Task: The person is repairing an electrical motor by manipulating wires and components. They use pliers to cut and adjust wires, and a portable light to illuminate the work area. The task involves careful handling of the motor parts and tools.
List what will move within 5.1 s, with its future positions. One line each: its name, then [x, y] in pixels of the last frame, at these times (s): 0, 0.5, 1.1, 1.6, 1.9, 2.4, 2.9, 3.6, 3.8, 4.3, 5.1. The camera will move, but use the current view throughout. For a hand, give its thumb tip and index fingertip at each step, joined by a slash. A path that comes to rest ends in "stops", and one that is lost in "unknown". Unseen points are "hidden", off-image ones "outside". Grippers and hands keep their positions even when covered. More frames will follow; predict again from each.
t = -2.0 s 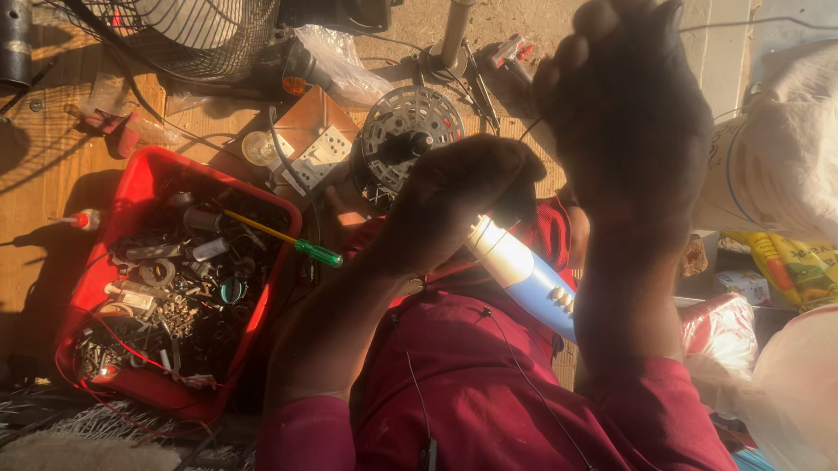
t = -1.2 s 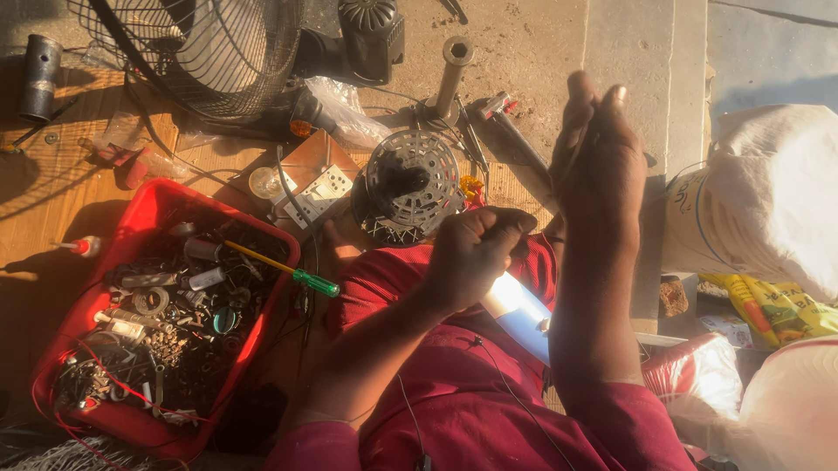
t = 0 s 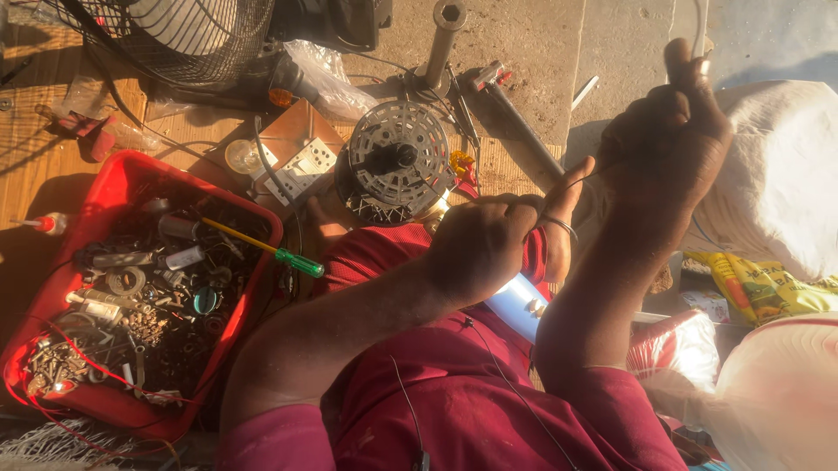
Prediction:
long thin black wire: [596, 174] [606, 169] [620, 177] [624, 182] [644, 177] [632, 175] [573, 181] [524, 162] [509, 167] [616, 142] [586, 166]
left hand: [528, 229]/[529, 219] [505, 216]/[495, 220] [508, 214]/[498, 224] [500, 208]/[494, 212] [506, 223]/[495, 232] [488, 233]/[496, 232] [475, 210]/[480, 212] [421, 183]/[416, 210] [418, 175]/[415, 199] [408, 176]/[407, 205] [410, 179]/[408, 203]
right hand: [708, 63]/[681, 54] [750, 70]/[719, 55] [768, 91]/[744, 54] [784, 93]/[753, 68] [792, 99]/[771, 66] [753, 113]/[749, 70] [654, 150]/[660, 141] [593, 149]/[585, 139] [545, 149]/[546, 146] [517, 136]/[511, 139] [521, 154]/[519, 152]

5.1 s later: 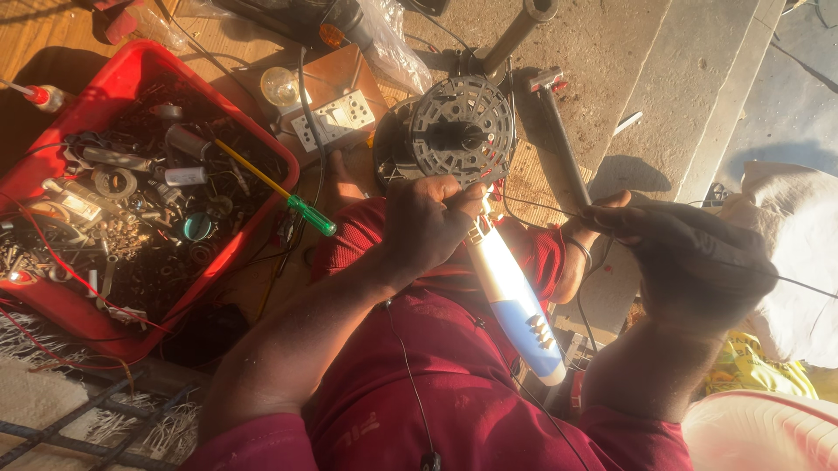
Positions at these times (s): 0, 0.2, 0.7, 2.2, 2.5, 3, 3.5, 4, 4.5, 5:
fan motor with white and blue stem: [460, 135] [460, 135] [460, 135] [476, 152] stops
long thin black wire: [681, 246] [716, 251] [634, 137] [676, 192] [636, 214] [615, 288] [624, 289] [676, 195] [634, 199] [678, 213]
left hand: [480, 189]/[466, 210] [483, 192]/[466, 215] [450, 92]/[434, 100] [448, 99]/[430, 96] [446, 97]/[429, 95] [448, 96]/[431, 95] [453, 98]/[434, 95] [451, 97]/[434, 94] stops
right hand: [622, 212]/[623, 210] [630, 208]/[636, 202] [670, 149]/[661, 136] [561, 143]/[491, 124] [508, 157]/[445, 144] [489, 168]/[429, 156] [491, 144]/[422, 140] [475, 113]/[458, 101] [491, 130]/[476, 120] [511, 113]/[487, 103]

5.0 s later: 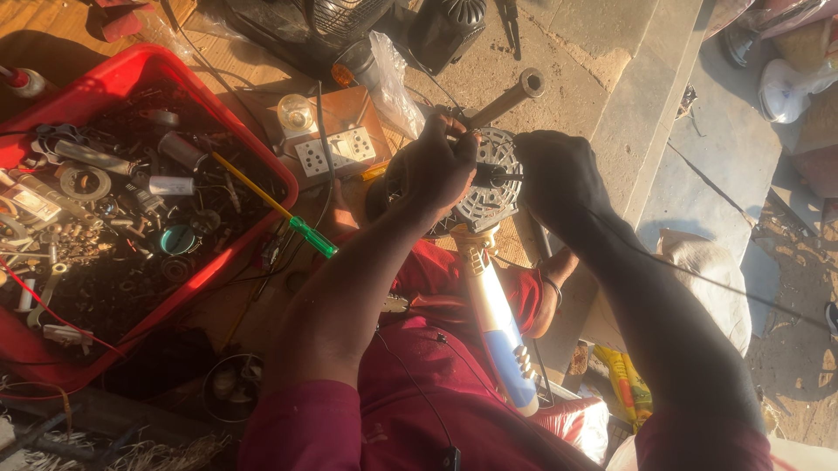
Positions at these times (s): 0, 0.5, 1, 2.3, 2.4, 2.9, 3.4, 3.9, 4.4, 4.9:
long thin black wire: [668, 262] [620, 254] [633, 293] [402, 248] [397, 255] [601, 273] [602, 270] [684, 101] [661, 134] [653, 105]
left hand: [476, 136]/[461, 133] [477, 137]/[461, 132] [476, 137]/[461, 133] [472, 135]/[457, 133] [472, 135]/[457, 134] [476, 136]/[459, 133] [477, 136]/[457, 131] [461, 128]/[453, 140] [453, 134]/[453, 139] [447, 141]/[451, 140]
right hand: [535, 162]/[514, 151] [520, 171]/[509, 166] [528, 172]/[511, 171] [513, 155]/[492, 147] [505, 161]/[489, 148] [503, 153]/[488, 146] [506, 155]/[479, 147] [513, 156]/[496, 150] [515, 157]/[499, 147] [514, 149]/[509, 142]

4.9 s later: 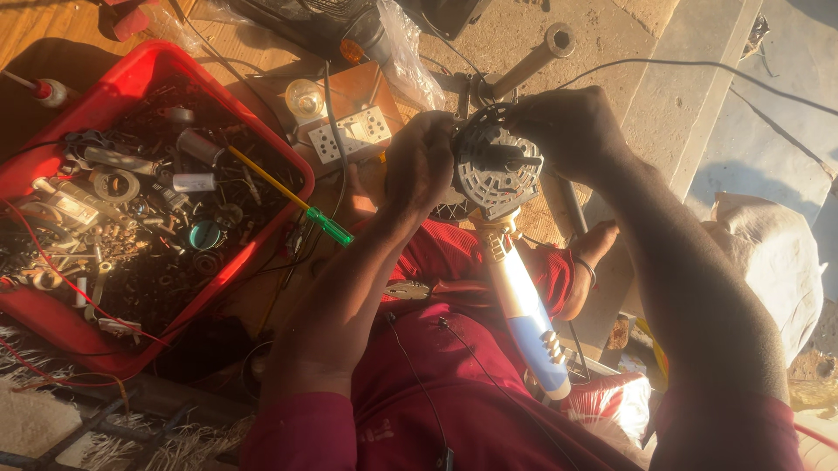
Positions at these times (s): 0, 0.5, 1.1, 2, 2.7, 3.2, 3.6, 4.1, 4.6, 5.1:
fan motor with white and blue stem: [498, 167] [486, 167] [485, 168] [488, 177] [492, 182] [495, 183] [495, 182] [489, 194] [492, 188] [489, 187]
long thin black wire: [681, 63] [656, 112] [658, 91] [658, 115] [670, 140] [675, 155] [673, 155] [676, 150] [678, 145] [706, 159]
left hand: [446, 124]/[452, 122] [456, 143]/[458, 122] [452, 145]/[466, 130] [444, 157]/[449, 141] [450, 144]/[447, 138] [469, 154]/[467, 138] [466, 152]/[458, 136] [470, 156]/[466, 151] [486, 150]/[484, 147] [481, 159]/[468, 130]
right hand: [521, 127]/[516, 120] [522, 129]/[514, 122] [519, 138]/[520, 124] [542, 143]/[547, 135] [542, 151]/[538, 149] [543, 149]/[545, 148] [543, 151]/[544, 152] [537, 159]/[543, 158] [545, 163]/[558, 154] [549, 153]/[564, 146]

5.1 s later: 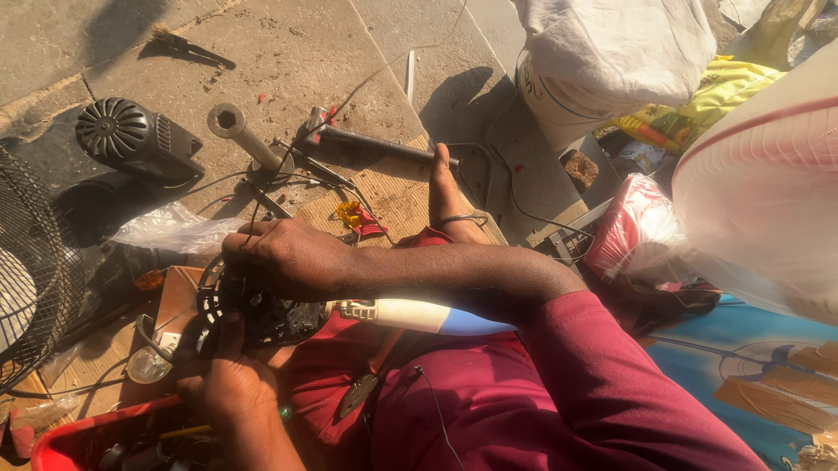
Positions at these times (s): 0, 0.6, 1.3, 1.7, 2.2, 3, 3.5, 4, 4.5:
fan motor with white and blue stem: [272, 309] [275, 307] [281, 295] [272, 294] [274, 292] [268, 296] stops
long thin black wire: [334, 114] [325, 134] [306, 161] [299, 170] [322, 176] [256, 218] [210, 206] [240, 170] [265, 166]
left hand: [231, 317]/[202, 312] [239, 314]/[212, 302] [247, 308]/[217, 296] [235, 321]/[207, 304] [241, 315]/[210, 301] [237, 322]/[217, 295] [254, 304]/[242, 293] stops
right hand: [238, 274]/[237, 259] [248, 274]/[251, 260] [248, 253]/[247, 262] [247, 256]/[242, 258] [244, 260]/[239, 264] [219, 266]/[205, 260] [220, 257]/[206, 254] [225, 255]/[217, 253] [234, 257]/[224, 255]

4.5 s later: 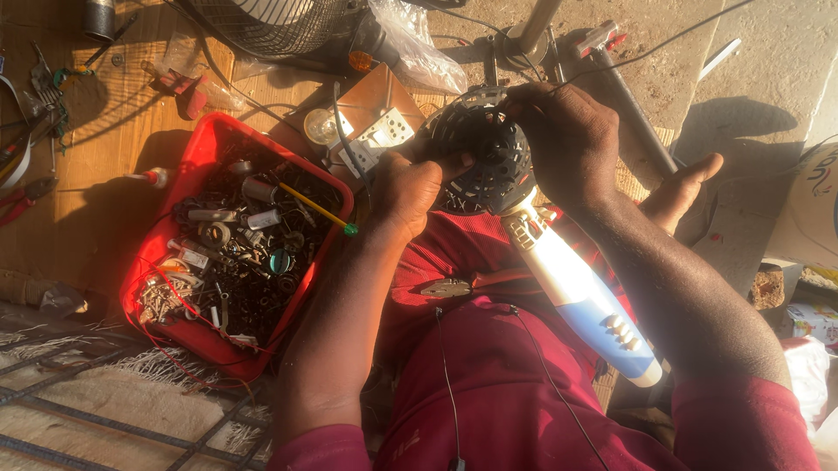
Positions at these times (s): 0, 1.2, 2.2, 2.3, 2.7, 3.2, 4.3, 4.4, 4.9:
fan motor with white and blue stem: [484, 161] [479, 154] [464, 161] [464, 162] [468, 163] [473, 161] [482, 166] stops
long thin black wire: [642, 55] [608, 24] [483, 34] [473, 37] [479, 45] [519, 54] [548, 60] stops
left hand: [466, 159]/[461, 136] [462, 158]/[460, 128] [451, 163]/[458, 135] [453, 164]/[461, 132] [452, 167]/[453, 140] [447, 172]/[448, 145] [456, 176]/[454, 151] stops
right hand: [515, 110]/[512, 100] [504, 107]/[494, 87] [466, 116]/[455, 100] [465, 114]/[453, 98] [473, 111]/[461, 92] [496, 107]/[487, 90] [511, 109]/[502, 100] stops

